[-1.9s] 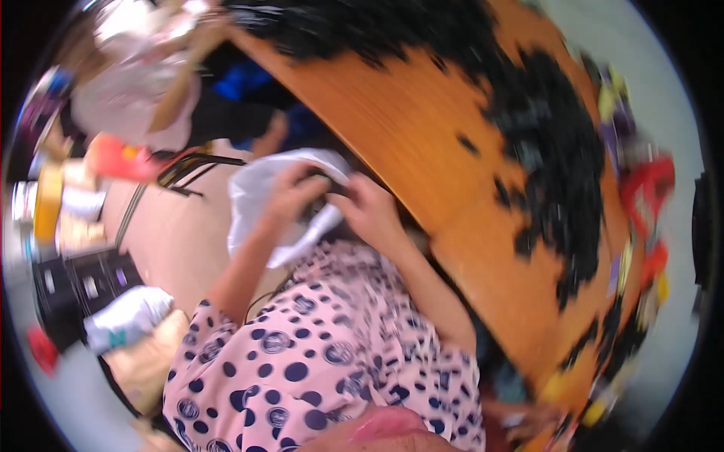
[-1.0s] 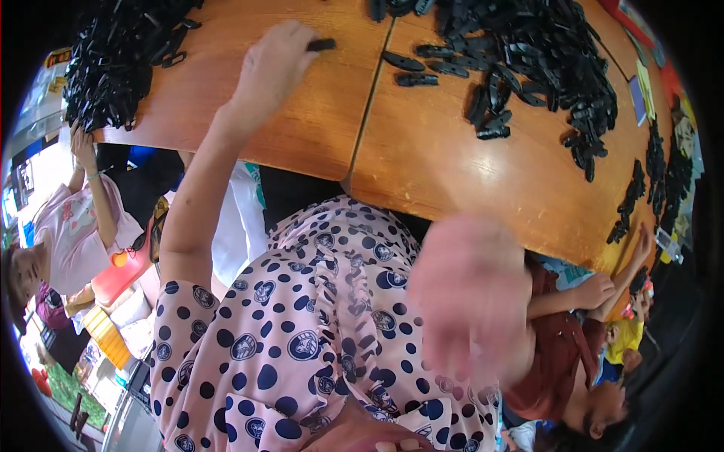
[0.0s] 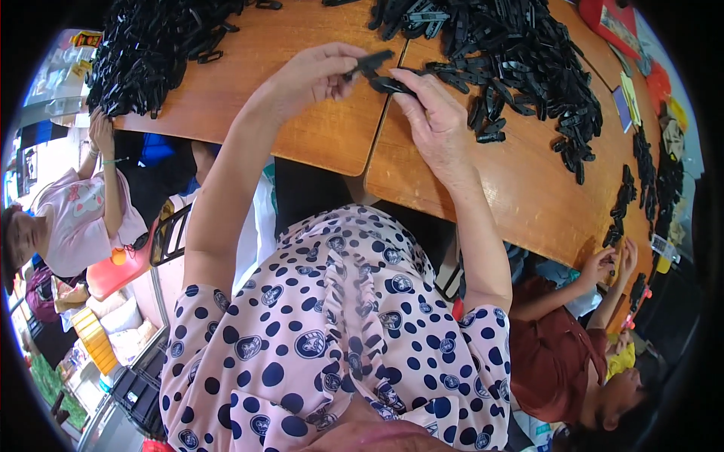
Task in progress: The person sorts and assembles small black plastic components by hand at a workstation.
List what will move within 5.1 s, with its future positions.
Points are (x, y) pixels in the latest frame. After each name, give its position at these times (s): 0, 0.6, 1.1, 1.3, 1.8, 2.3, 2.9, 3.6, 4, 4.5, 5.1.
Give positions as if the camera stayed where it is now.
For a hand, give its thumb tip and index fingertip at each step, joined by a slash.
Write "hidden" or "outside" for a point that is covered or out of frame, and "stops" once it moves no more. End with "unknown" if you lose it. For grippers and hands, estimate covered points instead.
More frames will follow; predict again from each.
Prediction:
flat black plastic clip piece: (372, 76) (372, 76) (372, 76) (368, 74) (388, 73) (393, 95) (381, 99) (371, 94) (360, 91) (349, 88) (347, 155)
black plastic clip lever: (391, 86) (366, 109) (355, 93) (315, 15) (323, 57) (333, 116) (345, 127) (336, 94) (339, 82) (341, 69) (338, 149)
black plastic clip base: (371, 63) (360, 104) (345, 86) (315, 16) (323, 58) (333, 116) (344, 127) (336, 95) hidden hidden hidden
black plastic clip lever: (415, 72) (415, 72) (415, 72) (415, 72) (415, 72) (415, 72) (415, 72) (415, 72) (413, 77) (411, 84) (380, 105)
black plastic clip base: hidden hidden hidden hidden (361, 31) (379, 87) (373, 95) (359, 87) (354, 88) (348, 89) (349, 153)
black plastic clip base: hidden hidden hidden hidden hidden hidden hidden hidden hidden (374, 62) (369, 95)
left hand: (352, 56)/(365, 58) (369, 117)/(369, 96) (349, 87)/(352, 78) (332, 16)/(330, 15) (348, 26)/(353, 32) (367, 74)/(376, 88) (368, 83)/(373, 96) (368, 92)/(370, 78) (378, 13)/(377, 9) (375, 53)/(368, 58) (370, 113)/(365, 103)
right hand: (401, 94)/(399, 73) (371, 127)/(381, 116) (356, 118)/(370, 110) (364, 95)/(378, 78) (387, 81)/(387, 67) (391, 108)/(391, 96) (390, 125)/(392, 113) (366, 113)/(377, 105) (415, 84)/(415, 73) (413, 89)/(414, 75) (379, 116)/(387, 104)

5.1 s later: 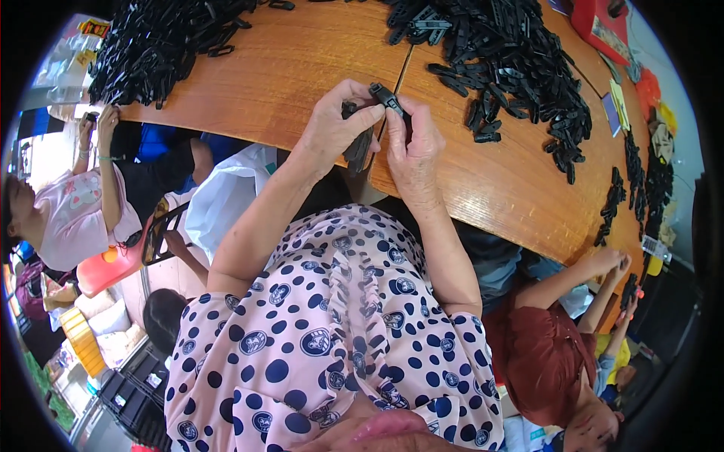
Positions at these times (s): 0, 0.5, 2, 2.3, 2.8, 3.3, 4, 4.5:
flat black plastic clip piece: (360, 147) (304, 168) hidden hidden hidden hidden hidden hidden
black plastic clip lever: (352, 141) (296, 167) hidden hidden hidden hidden hidden hidden
black plastic clip lever: (391, 103) (307, 120) hidden hidden hidden hidden hidden hidden
black plastic clip base: (360, 147) (304, 168) hidden hidden hidden hidden hidden hidden
black plastic clip base: (381, 94) (300, 119) hidden hidden hidden hidden hidden hidden
black plastic clip lever: hidden hidden (445, 78) (419, 81) (389, 89) (406, 95) hidden hidden
black plastic clip base: hidden hidden hidden (382, 61) (384, 81) (398, 83) hidden hidden
left hand: (382, 109)/(376, 101) (307, 124)/(310, 112) (394, 40)/(391, 22) (375, 69)/(372, 45) (385, 99)/(388, 77) (407, 91)/(407, 84) (430, 38)/(422, 33) (360, 57)/(352, 51)
right hand: (389, 113)/(397, 103) (311, 138)/(316, 117) (453, 90)/(456, 81) (428, 79)/(419, 69) (394, 98)/(390, 93) (401, 110)/(404, 115) (450, 75)/(454, 62) (379, 83)/(377, 72)

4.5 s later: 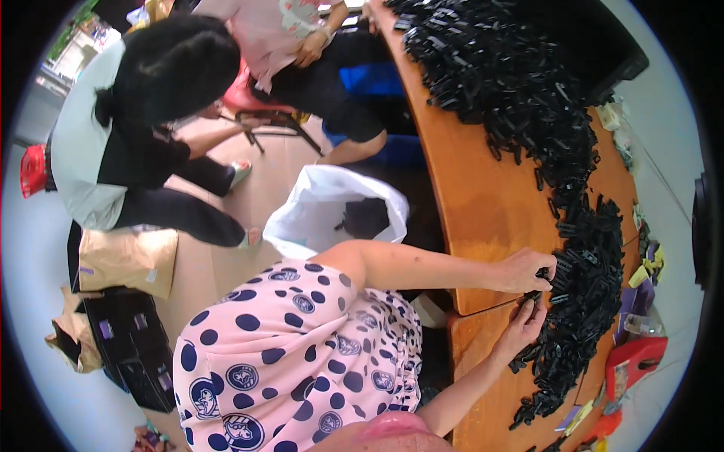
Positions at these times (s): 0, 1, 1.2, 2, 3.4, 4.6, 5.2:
black plastic clip: (543, 275) (451, 225) (417, 221) hidden hidden hidden hidden
black plastic clip lever: hidden hidden hidden (517, 371) (530, 328) (521, 319) (543, 263)
black plastic clip base: hidden hidden hidden hidden (530, 309) (525, 313) (543, 263)
left hand: (546, 288)/(546, 278) (462, 236)/(464, 227) (425, 224)/(430, 217) (535, 253)/(540, 249) (529, 300)/(531, 306) (523, 319)/(528, 317) (553, 270)/(552, 268)
right hand: (531, 301)/(534, 293) (447, 246)/(449, 242) (417, 238)/(421, 231) (512, 375)/(524, 371) (531, 330)/(530, 321) (512, 321)/(516, 320) (518, 357)/(521, 363)

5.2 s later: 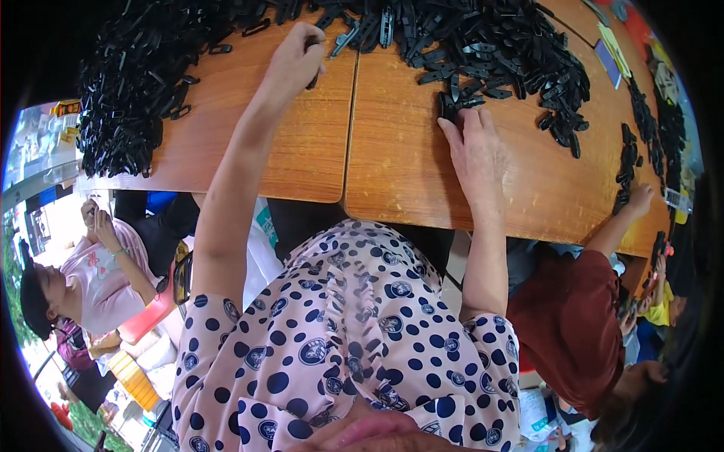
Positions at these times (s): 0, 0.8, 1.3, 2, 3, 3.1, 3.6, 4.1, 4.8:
black plastic clip lever: (311, 62) (338, 140) (336, 149) (344, 167) (320, 137) (322, 137) (330, 138) hidden hidden
black plastic clip base: (311, 62) (338, 140) (336, 149) (344, 167) (320, 137) (322, 137) (330, 138) hidden hidden
black plastic clip lever: (448, 108) (376, 100) (368, 115) (364, 121) (331, 94) (334, 97) (345, 115) (287, 158) hidden
black plastic clip base: hidden (361, 97) (361, 107) (357, 113) (331, 94) (333, 97) (346, 114) (291, 155) hidden
black plastic clip base: hidden (380, 85) (380, 85) (380, 85) (380, 85) (382, 84) (364, 92) (290, 141) (213, 203)
black plastic clip lever: hidden (434, 103) (434, 103) (434, 103) (434, 103) (434, 102) (388, 112) (297, 149) (222, 205)
left hand: (325, 46)/(325, 44) (357, 104)/(363, 93) (357, 115)/(366, 101) (358, 124)/(367, 106) (355, 95)/(351, 95) (366, 86)/(363, 83) (360, 92)/(362, 76) (307, 149)/(294, 130) (230, 196)/(226, 183)
right hand: (447, 123)/(462, 119) (387, 108)/(385, 97) (379, 123)/(378, 112) (373, 137)/(375, 125) (413, 125)/(425, 109) (440, 112)/(449, 94) (402, 111)/(388, 102) (321, 144)/(319, 134) (245, 205)/(251, 179)

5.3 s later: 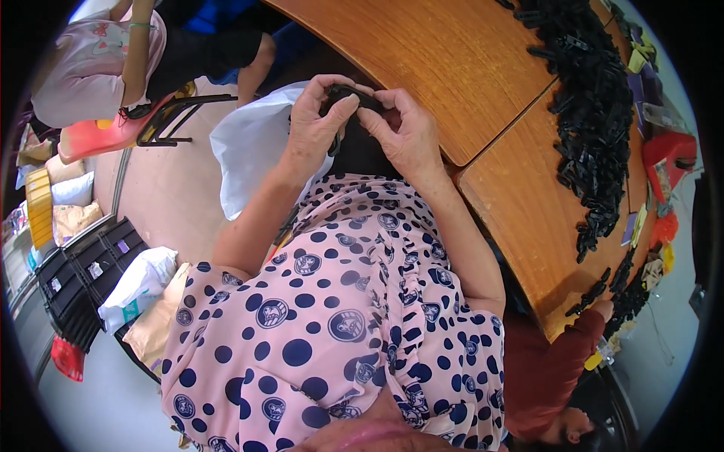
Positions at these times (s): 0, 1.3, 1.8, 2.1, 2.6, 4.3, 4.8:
black plastic clip lever: hidden (582, 188) (562, 146) (558, 139) (560, 144) (549, 124) (525, 102)
black plastic clip base: hidden (565, 115) (564, 135) (556, 131) (561, 132) (549, 124) (525, 102)
black plastic clip: hidden hidden hidden hidden hidden (529, 127) (503, 34)
left hand: (356, 99)/(352, 87) (550, 100)/(555, 101) (543, 130)/(544, 123) (542, 137)/(545, 124) (550, 140)/(553, 135) (539, 126)/(539, 125) (553, 67)/(560, 64)
right hand: (364, 112)/(374, 103) (560, 186)/(569, 177) (548, 151)/(546, 136) (540, 148)/(546, 138) (525, 149)/(525, 142) (522, 146)/(521, 146) (568, 204)/(574, 194)

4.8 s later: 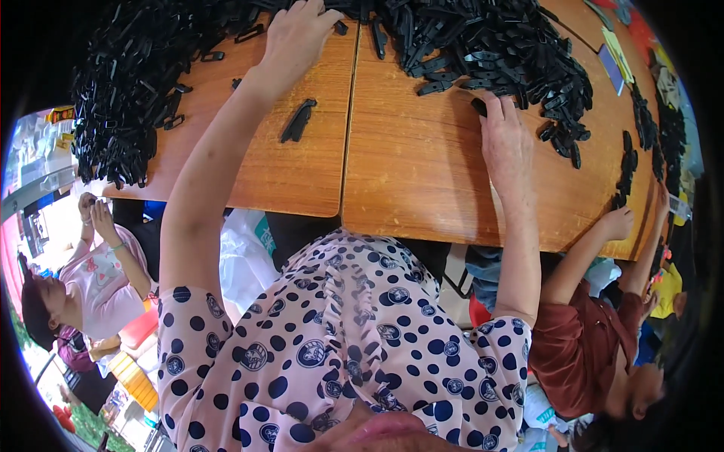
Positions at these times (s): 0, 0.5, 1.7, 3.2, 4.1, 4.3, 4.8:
black plastic clip lever: (481, 107) (401, 110) hidden hidden hidden hidden hidden
black plastic clip base: (338, 26) (389, 84) hidden hidden hidden hidden hidden
black plastic clip: hidden hidden hidden (352, 109) (265, 110) stops
black plastic clip lever: hidden hidden hidden hidden (427, 105) (433, 108) (394, 103)
black plastic clip base: hidden hidden hidden hidden (297, 27) (307, 35) (383, 105)
left hand: (333, 28)/(332, 17) (382, 88)/(381, 85) (385, 39)/(378, 26) (348, 110)/(351, 101) (298, 31)/(286, 21) (303, 46)/(296, 41) (378, 115)/(379, 102)
right hand: (492, 119)/(488, 103) (401, 108)/(417, 105) (450, 105)/(436, 86) (356, 133)/(366, 130) (442, 109)/(428, 88) (439, 114)/(429, 96) (399, 113)/(405, 105)

